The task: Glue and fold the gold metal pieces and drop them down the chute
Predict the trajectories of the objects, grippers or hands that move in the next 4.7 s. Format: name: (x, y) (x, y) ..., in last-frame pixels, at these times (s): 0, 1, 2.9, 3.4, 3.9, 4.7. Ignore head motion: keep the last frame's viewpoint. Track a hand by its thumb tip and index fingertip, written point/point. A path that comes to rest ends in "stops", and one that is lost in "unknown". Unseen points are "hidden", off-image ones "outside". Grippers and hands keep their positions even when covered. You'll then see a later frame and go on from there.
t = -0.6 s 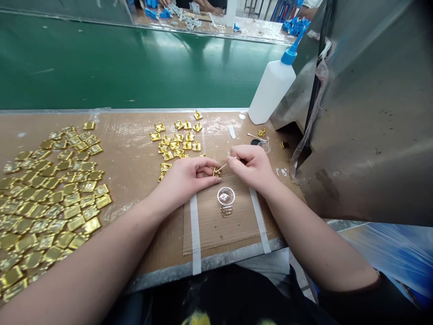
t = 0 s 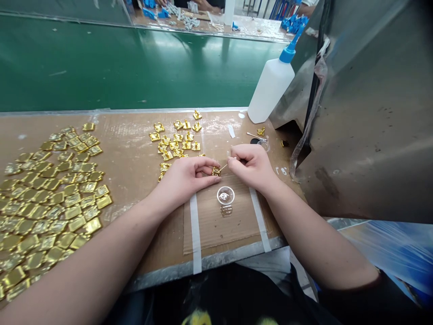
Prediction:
gold rectangular metal plate: (216, 171) (216, 167) (218, 165) (216, 157) (212, 153) (213, 157)
thin glue applicator stick: (223, 167) (228, 191) hidden hidden hidden (229, 189)
left hand: (224, 178)/(221, 168) (225, 175)/(219, 164) (233, 175)/(223, 162) (226, 169)/(219, 151) (217, 161)/(218, 145) (214, 163)/(214, 151)
right hand: (230, 160)/(247, 166) (228, 182)/(248, 182) unknown

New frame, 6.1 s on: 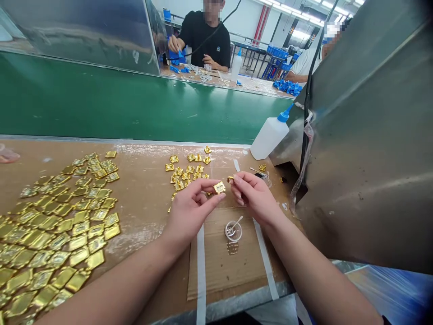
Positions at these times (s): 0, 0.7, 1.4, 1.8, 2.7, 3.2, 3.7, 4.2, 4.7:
gold rectangular metal plate: (220, 188) (220, 190) (226, 205) (228, 202) (219, 190) (221, 192) (219, 187) (220, 192) (220, 193)
small gold metal insert: (230, 180) (227, 181) (226, 188) (227, 185) (234, 177) (235, 177) (233, 180) (224, 194) (222, 196)
left hand: (223, 195)/(219, 185) (226, 195)/(219, 187) (228, 203)/(224, 199) (228, 203)/(220, 206) (222, 194)/(219, 197) (219, 197)/(219, 196) (218, 195)/(219, 195) (215, 198)/(218, 199) (215, 200)/(219, 201)
right hand: (233, 176)/(231, 185) (222, 189)/(224, 188) (224, 195)/(224, 197) (225, 193)/(224, 197) (230, 185)/(231, 188) (234, 183)/(233, 190) (233, 184)/(233, 193) (223, 197)/(227, 203) (221, 200)/(227, 206)

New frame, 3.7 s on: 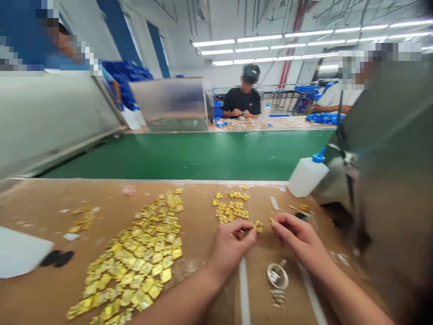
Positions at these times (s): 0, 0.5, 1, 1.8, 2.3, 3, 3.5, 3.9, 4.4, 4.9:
gold rectangular metal plate: (258, 227) (261, 231) (261, 233) (263, 231) (263, 230) (263, 236) (260, 238) (264, 230) (258, 232) (258, 231)
small gold metal insert: (271, 220) (264, 234) (262, 236) (262, 234) (263, 233) (262, 237) (261, 238) (265, 230) (261, 233) (262, 233)
left hand: (258, 234)/(259, 235) (256, 237)/(258, 239) (256, 239)/(260, 241) (256, 237)/(261, 232) (258, 236)/(262, 234) (262, 240)/(260, 240) (265, 239)/(259, 241) (258, 236)/(250, 229) (256, 238)/(254, 230) (257, 238)/(252, 244)
right hand: (272, 225)/(273, 235) (263, 237)/(268, 245) (261, 240)/(268, 248) (261, 236)/(266, 244) (262, 234)/(267, 242) (270, 238)/(264, 226) (265, 247)/(260, 235) (267, 232)/(263, 230) (262, 234)/(257, 235) (266, 230)/(261, 238)

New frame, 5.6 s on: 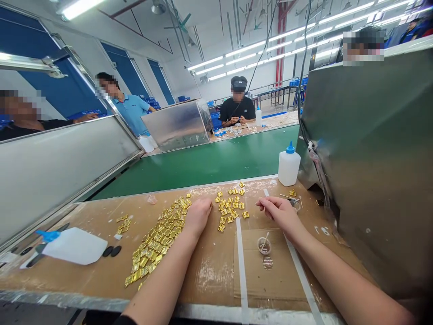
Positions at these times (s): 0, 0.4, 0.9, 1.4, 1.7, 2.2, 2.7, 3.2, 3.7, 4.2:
gold rectangular metal plate: (222, 204) (213, 201) stops
thin glue applicator stick: (265, 240) (265, 240) hidden hidden hidden (265, 242) (262, 215) (261, 215) (262, 216) (264, 241)
gold rectangular metal plate: (189, 195) (191, 192) (194, 189) (197, 185) (242, 198) (255, 215) stops
left hand: (210, 206)/(212, 210) (201, 200)/(198, 198) (197, 197)/(192, 193) (204, 184)/(202, 183) (244, 200)/(242, 193) (259, 221)/(257, 210) (262, 225)/(260, 217) (263, 225)/(260, 217) (262, 224)/(259, 217) (260, 224)/(255, 217)
right hand: (258, 198)/(256, 207) (259, 207)/(268, 219) unknown

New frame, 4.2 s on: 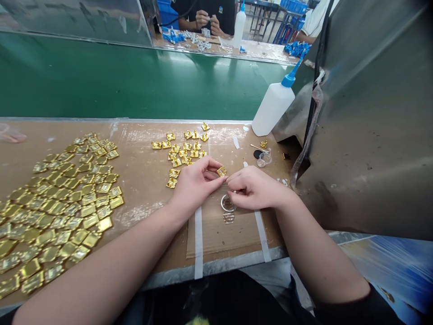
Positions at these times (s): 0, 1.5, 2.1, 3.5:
thin glue applicator stick: (229, 198) (230, 170) (233, 183) hidden
right hand: (234, 195)/(249, 195) (233, 162)/(250, 172) (233, 172)/(255, 180) (425, 136)/(420, 136)

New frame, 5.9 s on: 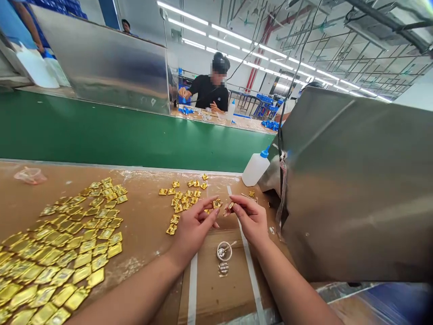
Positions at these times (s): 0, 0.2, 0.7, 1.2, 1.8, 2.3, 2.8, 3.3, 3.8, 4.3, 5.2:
small gold metal insert: (231, 206) (232, 209) (236, 212) (227, 205) (221, 210) (220, 212) (217, 208) (217, 206) (219, 209) stops
left hand: (220, 210)/(218, 198) (220, 212)/(219, 198) (219, 213)/(219, 202) (220, 212)/(219, 200) (219, 217)/(222, 206) (219, 217)/(222, 206) (216, 214)/(220, 203) (215, 211)/(220, 203) (216, 211)/(221, 206) (216, 213)/(220, 206) (214, 213)/(218, 204)
right hand: (233, 206)/(230, 199) (234, 208)/(234, 201) (236, 212)/(238, 208) (228, 206)/(226, 206) (223, 209)/(220, 208) (221, 211)/(219, 210) (219, 212)/(220, 212) (219, 211)/(217, 209) (219, 211)/(227, 208) (219, 213)/(231, 210) (221, 212)/(222, 217)

